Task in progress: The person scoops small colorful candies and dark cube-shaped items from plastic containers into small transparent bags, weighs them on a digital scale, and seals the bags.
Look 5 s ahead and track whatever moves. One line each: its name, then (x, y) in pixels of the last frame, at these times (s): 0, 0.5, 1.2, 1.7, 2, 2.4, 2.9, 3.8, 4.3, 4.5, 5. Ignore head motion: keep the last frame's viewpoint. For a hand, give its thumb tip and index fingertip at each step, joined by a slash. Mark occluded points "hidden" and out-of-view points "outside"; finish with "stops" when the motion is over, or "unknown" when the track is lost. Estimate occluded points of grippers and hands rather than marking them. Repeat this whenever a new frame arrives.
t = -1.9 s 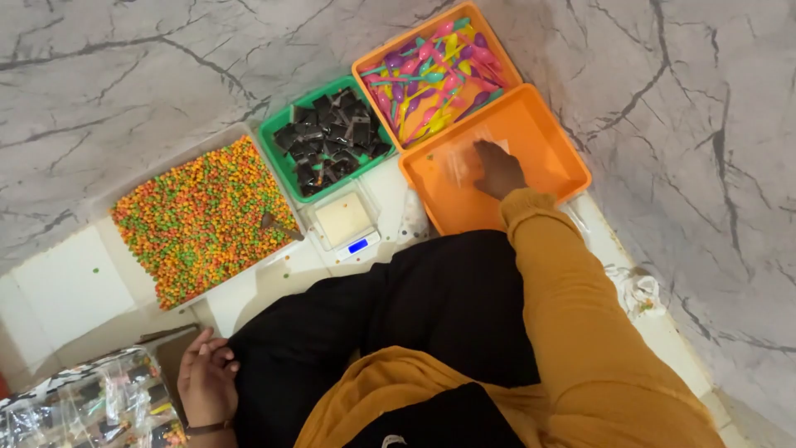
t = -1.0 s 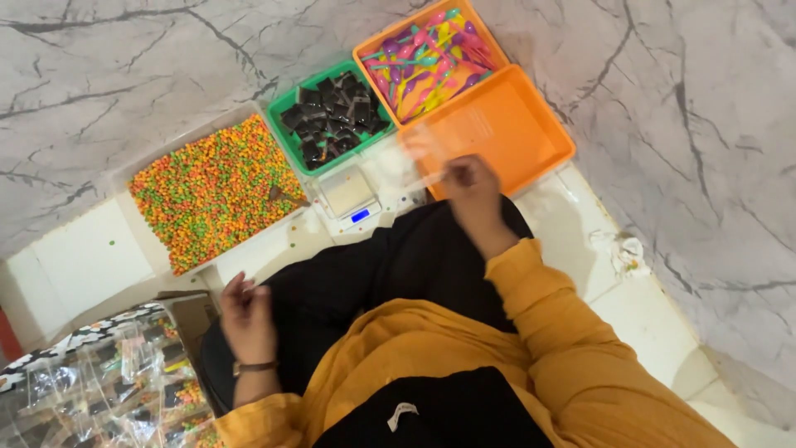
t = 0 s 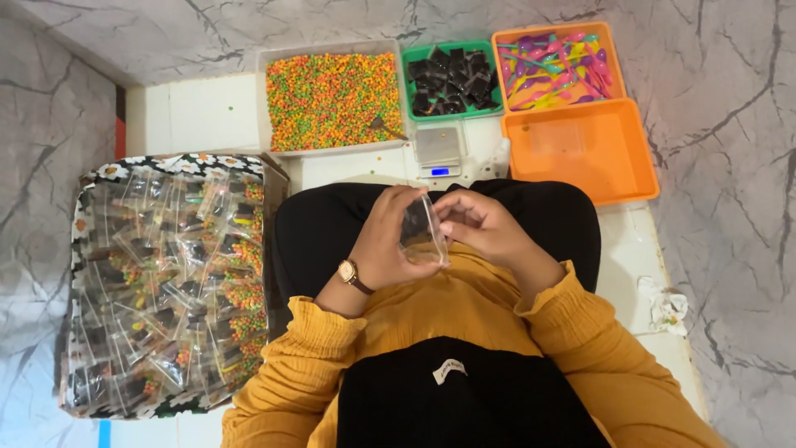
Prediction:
small clear plastic bag: (420, 230) (413, 228) (417, 227) (412, 221) (406, 208) (436, 206) (444, 197) (453, 176) (429, 168) (412, 151) (410, 148)
left hand: (443, 261)/(425, 190) (441, 259)/(429, 198) (448, 258)/(444, 199) (450, 244)/(451, 195) (446, 224)/(446, 179) (414, 222)/(369, 175) (416, 233)/(411, 223) (395, 178)/(407, 150) (440, 184)/(451, 157) (419, 150)/(417, 127) (412, 151)/(408, 126)
right hand: (441, 227)/(432, 208) (440, 238)/(434, 212) (447, 232)/(446, 228) (463, 212)/(468, 183) (450, 223)/(450, 203) (479, 193)/(475, 191) (489, 183)/(486, 194) (477, 176)/(483, 182) (452, 161)/(457, 165) (474, 107)/(472, 91) (534, 109)/(539, 113)

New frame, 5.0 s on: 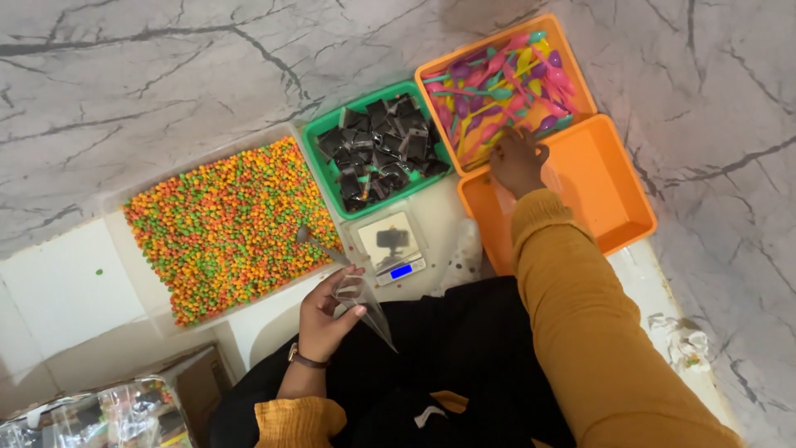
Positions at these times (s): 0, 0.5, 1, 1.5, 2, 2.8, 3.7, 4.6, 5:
small clear plastic bag: (362, 302) (360, 299) (347, 298) (365, 352) (358, 432) (248, 357) (274, 309) stops
small yellow plastic spoon: hidden (487, 122) (519, 113) (387, 373) (366, 439) (254, 364) (272, 311) (270, 302) (268, 305)
metal spoon: (318, 244) (318, 244) (318, 244) (318, 244) (318, 244) (318, 244) (264, 188) (258, 170) (275, 223)
left hand: (367, 308)/(349, 267) (367, 306)/(344, 261) (375, 318)/(328, 266) (390, 355)/(353, 324) (402, 443)/(354, 410) (288, 342)/(203, 340) (309, 312)/(252, 285) (306, 306)/(253, 280) (302, 307)/(247, 280)
right hand: (492, 151)/(497, 150) (502, 140)/(504, 125) (489, 134)/(505, 132) (395, 380)/(371, 369) outside/(370, 428) (376, 316)/(376, 277) (307, 191)/(294, 185) (296, 164)/(268, 163) (311, 199)/(302, 204)

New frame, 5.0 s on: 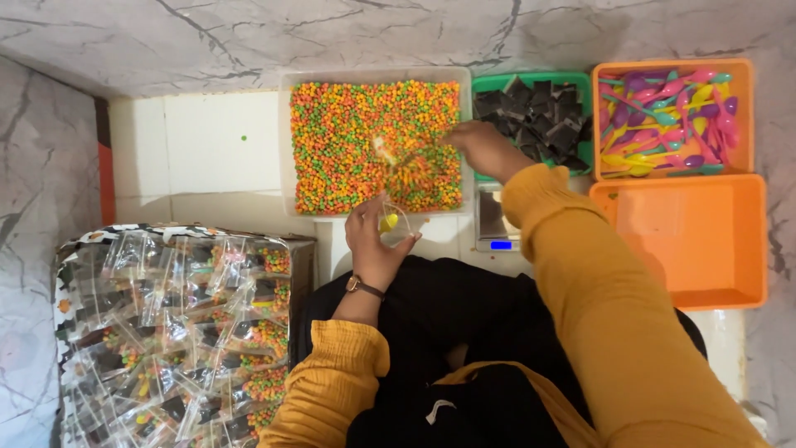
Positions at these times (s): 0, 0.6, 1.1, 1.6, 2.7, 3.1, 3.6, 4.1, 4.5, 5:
small clear plastic bag: (393, 223) (397, 230) (404, 235) (414, 208) (410, 205) (413, 205) (395, 199) (394, 200) (401, 200) (409, 198)
small yellow plastic spoon: (391, 221) (394, 230) (403, 233) (410, 211) (404, 207) (406, 208) (395, 197) (397, 198) (401, 201) (405, 202)
metal spoon: (413, 154) (445, 144) (464, 177) (457, 190) (470, 184) (465, 192) (470, 171) (454, 204) (461, 189) (462, 185)
left hand: (416, 237)/(384, 192) (424, 246)/(388, 196) (430, 251)/(397, 198) (437, 230)/(405, 172) (424, 223)/(406, 181) (428, 220)/(407, 178) (421, 205)/(374, 167) (423, 210)/(374, 172) (428, 212)/(382, 168) (437, 215)/(394, 172)
right hand: (456, 146)/(443, 147) (463, 165)/(465, 162) (491, 194)/(489, 184) (493, 198)/(489, 195) (510, 183)/(503, 181) (500, 185)/(494, 184) (505, 185)/(498, 177) (483, 203)/(475, 201) (503, 190)/(494, 188) (502, 180)/(495, 181)

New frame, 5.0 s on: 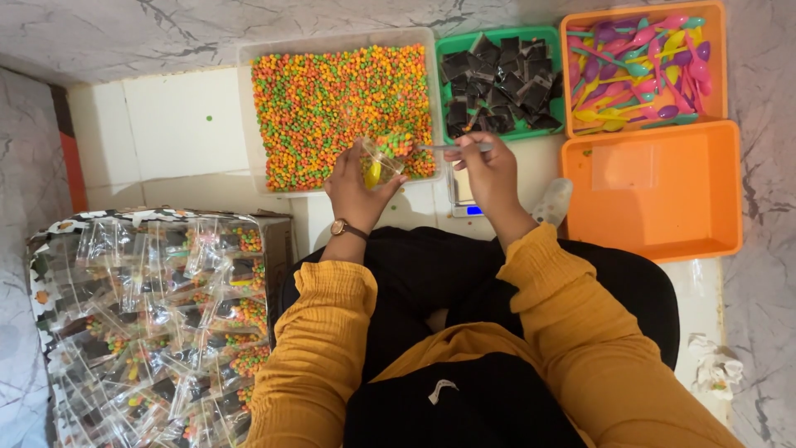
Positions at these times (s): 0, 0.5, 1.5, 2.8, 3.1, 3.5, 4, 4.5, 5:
small clear plastic bag: (377, 165) (357, 160) (368, 166) (366, 166) (376, 167) (378, 166) (366, 170) (362, 167) (372, 166)
small yellow plastic spoon: (373, 171) (358, 159) (364, 167) (367, 163) (372, 169) (371, 168) stops
metal spoon: (425, 147) (426, 120) (435, 146) (430, 167) (442, 145) (415, 153) (438, 151) (436, 163) (430, 142)
left hand: (406, 181)/(359, 140) (378, 163)/(341, 138) (396, 172)/(346, 136) (395, 176)/(342, 140) (403, 180)/(360, 142) (404, 175)/(360, 141) (393, 175)/(353, 148) (387, 173)/(344, 142) (395, 176)/(351, 137)
right hand: (465, 139)/(459, 141) (468, 138)/(454, 128) (478, 144)/(466, 142) (459, 166)/(450, 160) (480, 145)/(470, 141) (449, 156)/(440, 151) (452, 162)/(445, 154) (453, 170)/(449, 163) (472, 157)/(463, 146)

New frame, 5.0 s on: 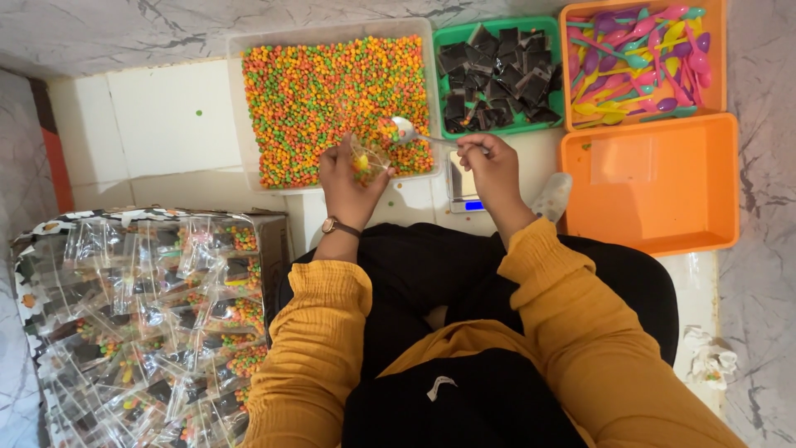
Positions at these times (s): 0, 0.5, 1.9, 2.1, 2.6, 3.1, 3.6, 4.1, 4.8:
small clear plastic bag: (367, 161) (346, 159) (518, 163) (499, 161) (491, 161) (491, 161) (491, 161) (489, 160) (495, 210)
metal spoon: (427, 136) (424, 129) (423, 168) stops
left hand: (391, 171)/(345, 132) (368, 158)/(332, 139) (378, 249)/(347, 208) (343, 248)/(337, 227) (330, 235)/(329, 220) (322, 234)/(323, 220) (335, 235)/(331, 223) (344, 231)/(339, 218) (432, 278)/(390, 218)
right hand: (469, 151)/(460, 140) (460, 147)/(449, 141) (553, 163)/(560, 155) (531, 159)/(535, 152) (574, 144)/(596, 126) (643, 179)/(666, 160) (542, 180)/(542, 166) (523, 160)/(531, 156) (517, 211)/(521, 212)

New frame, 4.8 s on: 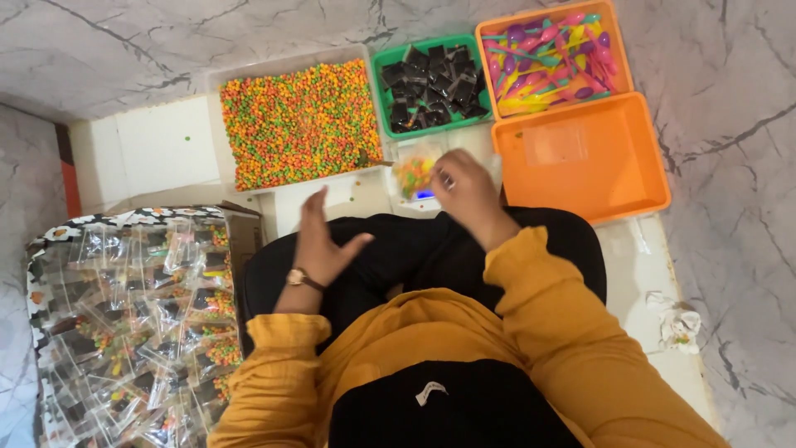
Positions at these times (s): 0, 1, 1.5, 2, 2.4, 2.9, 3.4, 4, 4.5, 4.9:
small clear plastic bag: (417, 174) (362, 187) (363, 183) (367, 185) (368, 194) (408, 270) (418, 322) (415, 329) stops
small yellow plastic spoon: hidden (361, 180) (361, 175) (367, 180) (366, 188) (404, 264) hidden hidden (414, 320) (415, 325)
dark square packet: hidden hidden hidden (422, 75) (436, 153) (434, 261) (420, 329) (413, 349) (414, 336) (415, 340)
left hand: (369, 238)/(324, 185) (382, 198)/(352, 157) (381, 190)/(353, 153) (386, 199)/(359, 159) (389, 210)/(355, 159) (430, 299)/(406, 223) (442, 353)/(420, 280) (438, 355)/(414, 294) (436, 347)/(409, 290) (441, 347)/(408, 293)
right hand: (433, 171)/(434, 170) (425, 90)/(428, 89) (413, 62)/(419, 56) (432, 76)/(427, 70) (442, 144)/(439, 135) (441, 246)/(432, 239) (423, 319)/(418, 308) (431, 348)/(408, 334) (444, 355)/(417, 333) (440, 363)/(418, 337)

